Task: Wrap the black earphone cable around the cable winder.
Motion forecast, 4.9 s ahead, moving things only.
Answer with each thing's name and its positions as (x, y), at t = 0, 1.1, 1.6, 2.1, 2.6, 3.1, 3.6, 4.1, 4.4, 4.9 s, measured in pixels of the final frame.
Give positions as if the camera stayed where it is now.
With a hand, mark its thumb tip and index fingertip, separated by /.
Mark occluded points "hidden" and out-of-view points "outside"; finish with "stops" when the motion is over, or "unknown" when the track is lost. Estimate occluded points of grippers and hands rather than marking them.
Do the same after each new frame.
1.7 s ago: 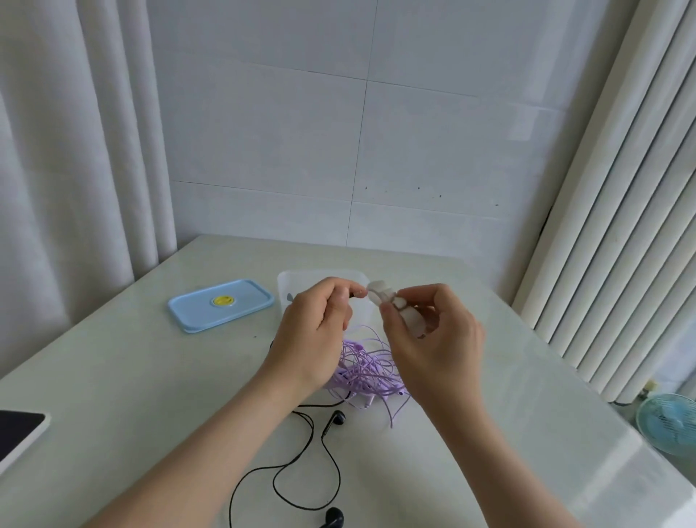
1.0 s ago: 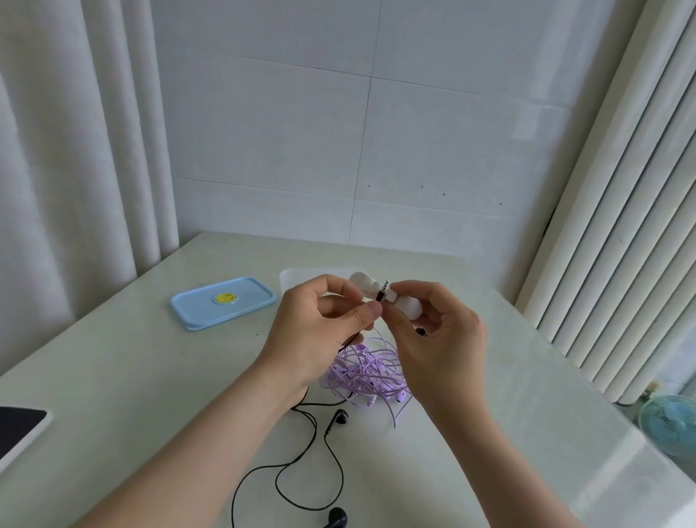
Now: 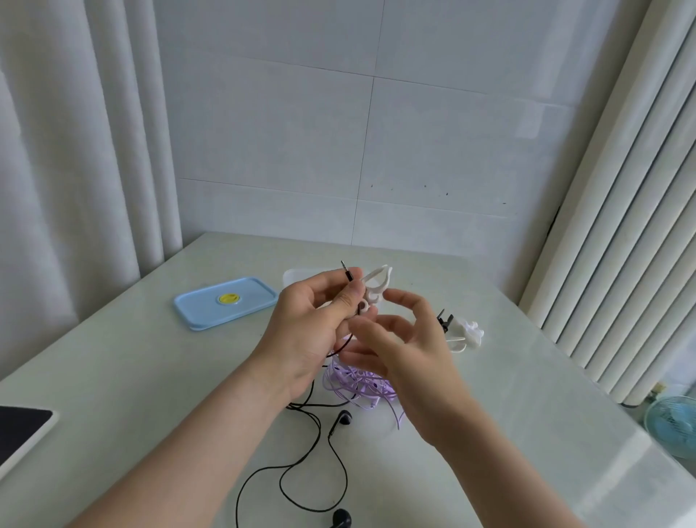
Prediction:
white cable winder: (373, 290) (365, 302) (364, 300) (375, 311) (360, 299) (357, 306) (375, 315) (397, 324) (391, 320) (353, 293)
black wired earphones: (319, 431) (357, 435) (363, 442) (366, 442) (372, 443) (368, 439) (373, 446) (387, 442) stops
left hand: (358, 285)/(363, 275) (360, 289)/(374, 303) (368, 292)/(373, 306) (373, 297)/(388, 311) (357, 293)/(369, 295) (362, 300)/(356, 304) (375, 312)/(375, 313) (393, 332)/(400, 321) (380, 326)/(391, 315) (345, 285)/(353, 288)
right hand: (355, 320)/(380, 293) (374, 315)/(373, 316) (390, 318)/(373, 312) (392, 308)/(391, 309) (382, 321)/(378, 334) (381, 317)/(361, 330) (402, 292)/(385, 314) (418, 288)/(410, 316) (412, 293)/(402, 317) (373, 336)/(359, 356)

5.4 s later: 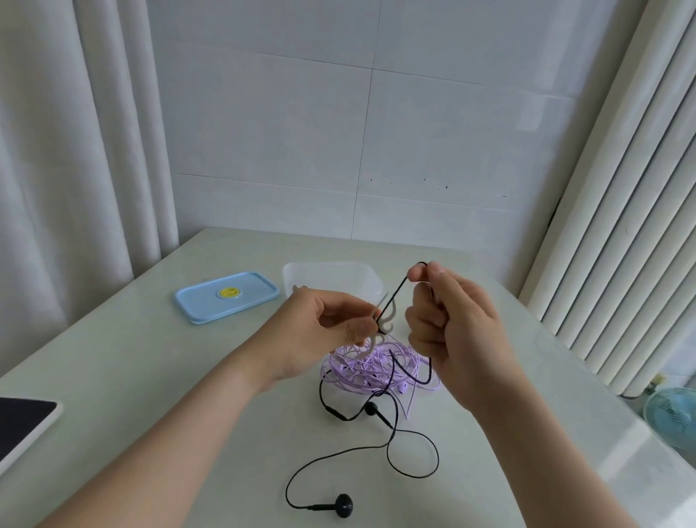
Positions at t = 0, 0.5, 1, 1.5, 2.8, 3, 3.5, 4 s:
white cable winder: (381, 326) (383, 312) (357, 295) (385, 319) (363, 307) (376, 319) (384, 322) (358, 280)
left hand: (372, 324)/(378, 314) (374, 321)/(378, 305) (360, 295)/(358, 291) (374, 330)/(381, 313) (366, 307)/(369, 300) (372, 320)/(377, 311) (369, 325)/(385, 319) (349, 273)/(357, 275)
right hand: (426, 269)/(412, 286) (406, 308)/(399, 328) (384, 310)/(370, 335) (427, 279)/(411, 300) (390, 290)/(386, 323) (413, 278)/(399, 300) (416, 283)/(410, 311) (374, 320)/(362, 349)

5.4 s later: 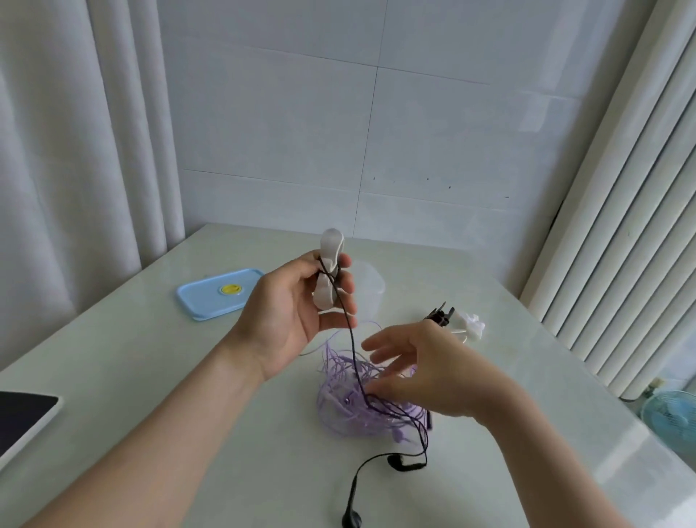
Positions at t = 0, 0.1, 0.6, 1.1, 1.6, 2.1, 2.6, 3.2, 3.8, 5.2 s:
white cable winder: (329, 268) (336, 278) (359, 303) (373, 296) (401, 318) (375, 291) (372, 298) (403, 320) (353, 281) (337, 262)
black wired earphones: (386, 412) (389, 420) (385, 406) (415, 409) (415, 410) (411, 411) (404, 399) (417, 389) (403, 404) (406, 322)
left hand: (328, 264)/(351, 268) (332, 274)/(360, 281) (351, 301)/(371, 306) (365, 308)/(364, 298) (381, 333)/(392, 312) (372, 297)/(368, 286) (372, 305)/(362, 297) (386, 333)/(403, 315) (349, 285)/(350, 277) (333, 263)/(348, 259)
right hand: (368, 389)/(361, 351) (355, 394)/(362, 335) (371, 339)/(366, 323) (407, 296)/(401, 310) (416, 307)/(399, 319) (377, 314)/(380, 339) (404, 284)/(390, 317) (433, 274)/(422, 299) (369, 336)/(362, 363) (437, 313)/(449, 357)

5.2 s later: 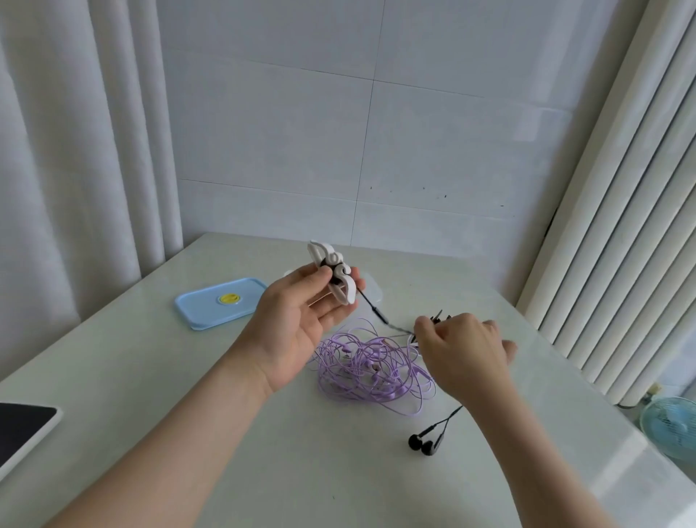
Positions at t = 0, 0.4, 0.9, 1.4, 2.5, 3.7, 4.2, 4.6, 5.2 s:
white cable winder: (334, 272) (359, 278) (356, 283) (383, 308) (363, 299) (401, 327) (390, 304) (365, 296) (392, 335)
black wired earphones: (402, 331) (378, 355) (368, 314) (397, 315) (362, 300) (398, 324) (386, 304) (361, 298) (390, 332)
left hand: (330, 273)/(344, 269) (355, 279)/(363, 276) (357, 288)/(353, 282) (371, 319)/(382, 314) (355, 298)/(363, 299) (386, 335)/(398, 318) (378, 309)/(387, 297) (358, 292)/(359, 292) (387, 333)/(384, 332)
right hand: (433, 321)/(445, 365) (377, 320)/(371, 298) (370, 324)/(363, 334) (380, 318)/(397, 317) (390, 334)/(376, 346) (432, 286)/(424, 303) (398, 308)/(394, 328) (373, 349)/(376, 371) (414, 301)/(413, 321)

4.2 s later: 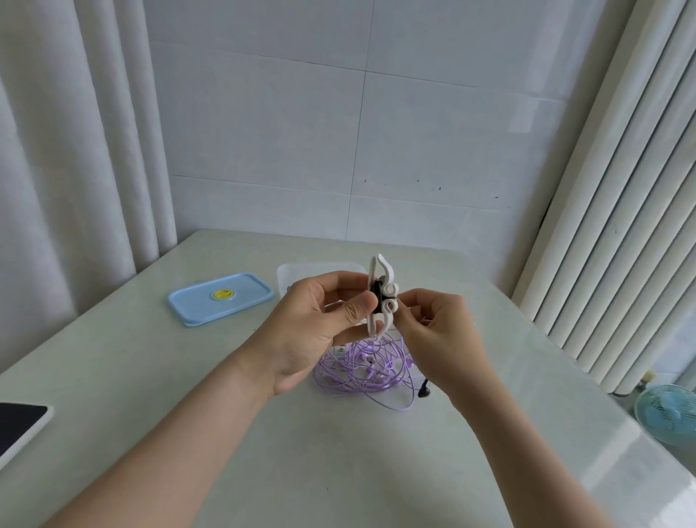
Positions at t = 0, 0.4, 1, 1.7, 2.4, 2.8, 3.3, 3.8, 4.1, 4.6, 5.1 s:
white cable winder: (383, 296) (358, 289) (385, 327) (374, 298) (359, 285) (363, 291) (372, 303) (360, 297) (355, 282) (348, 259) (303, 287)
black wired earphones: (378, 296) (354, 291) (383, 324) (370, 297) (363, 302) (365, 297) (375, 311) (359, 297) (353, 287) (346, 267) (305, 284)
left hand: (370, 300)/(379, 289) (351, 285)/(351, 285) (380, 325)/(377, 324) (360, 298)/(369, 295) (355, 294)/(345, 284) (365, 306)/(356, 293) (371, 330)/(375, 302) (373, 327)/(374, 295) (292, 308)/(302, 276) (285, 307)/(285, 318) (284, 307)/(274, 281)
right hand: (391, 300)/(387, 319) (366, 341)/(370, 363) (407, 292)/(405, 313) (388, 314)/(379, 331) (370, 316)/(369, 300) (379, 312)/(374, 306) (357, 312)/(387, 297) (360, 301)/(353, 293) (359, 280)/(351, 281) (353, 258)/(348, 259) (310, 285)/(317, 295)

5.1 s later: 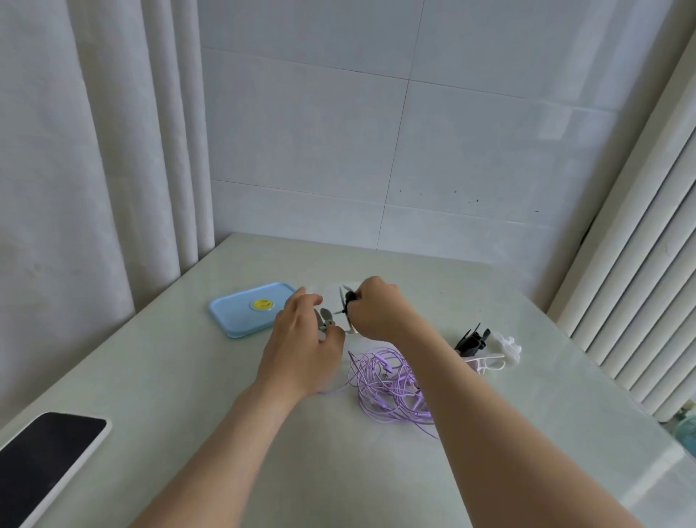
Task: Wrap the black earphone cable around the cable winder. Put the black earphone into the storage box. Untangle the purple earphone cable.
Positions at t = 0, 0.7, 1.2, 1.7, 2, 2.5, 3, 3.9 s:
white cable winder: (349, 305) (340, 308) (341, 319) (349, 318) (349, 318) (349, 318) hidden hidden
black wired earphones: (349, 300) (343, 312) (345, 322) (353, 310) stops
tangled purple earphones: (389, 385) (389, 385) (389, 385) (389, 385) (389, 385) (401, 383) (386, 373) (365, 375)
left hand: (329, 324)/(318, 296) (331, 319)/(322, 299) (334, 320)/(322, 300) (330, 313)/(321, 301) (369, 344)/(387, 335) (383, 383)/(399, 361) (365, 360)/(372, 351) (357, 332)/(365, 330)
right hand: (355, 302)/(363, 314) (346, 300)/(357, 310) (357, 314)/(366, 311) (374, 294)/(365, 295) (427, 327)/(410, 314) (496, 364)/(463, 350) (462, 398)/(432, 377) (513, 333)/(481, 349)

